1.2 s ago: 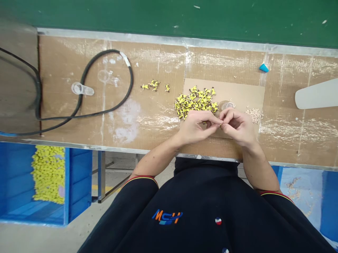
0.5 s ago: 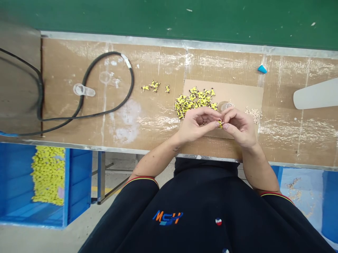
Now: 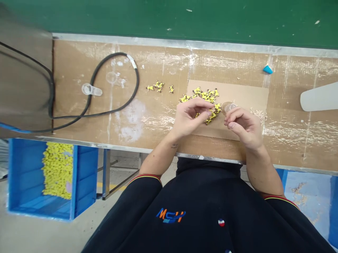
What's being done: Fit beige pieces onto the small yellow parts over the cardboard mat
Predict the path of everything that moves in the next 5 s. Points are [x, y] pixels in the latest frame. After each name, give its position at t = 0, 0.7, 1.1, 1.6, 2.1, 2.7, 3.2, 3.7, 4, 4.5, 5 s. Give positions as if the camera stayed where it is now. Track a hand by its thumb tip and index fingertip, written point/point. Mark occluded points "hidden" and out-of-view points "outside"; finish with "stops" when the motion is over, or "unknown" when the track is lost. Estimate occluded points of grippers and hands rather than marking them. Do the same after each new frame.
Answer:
small yellow and black part: [188, 107] [151, 89] [164, 95] stops
small yellow and black part: hidden hidden hidden [182, 105] hidden hidden hidden hidden hidden hidden [207, 108]
tiny beige piece: hidden hidden hidden hidden hidden hidden hidden hidden hidden [224, 123] [243, 112]
left hand: [211, 113]/[214, 108] [157, 92]/[163, 84] [187, 106]/[192, 101] [190, 101]/[194, 102] [165, 86]/[165, 84] [181, 97]/[186, 96] [218, 119]/[219, 120] [229, 132]/[232, 132] [226, 131]/[222, 135] [224, 124]/[221, 128] [213, 115]/[210, 110]
right hand: [226, 124]/[230, 126] [255, 108]/[255, 112] [249, 118]/[247, 116] [244, 121]/[242, 121] [244, 121]/[245, 125] [243, 121]/[242, 123] [238, 124]/[237, 125] [229, 129]/[231, 131] [223, 132]/[226, 131] [222, 125]/[225, 124] [241, 113]/[241, 114]

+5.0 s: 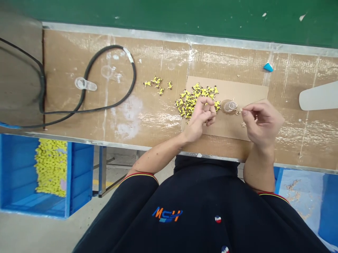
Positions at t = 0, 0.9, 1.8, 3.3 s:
small yellow and black part: [206, 105] [208, 99] [216, 107] [223, 118]
tiny beige piece: [242, 110] [233, 109] [237, 109] [225, 116]
left hand: [212, 112]/[209, 107] [206, 101]/[209, 97] [216, 110]/[216, 105] [222, 121]/[224, 115]
right hand: [240, 111]/[240, 112] [235, 110]/[233, 112] [238, 111]/[238, 112] [225, 120]/[226, 122]

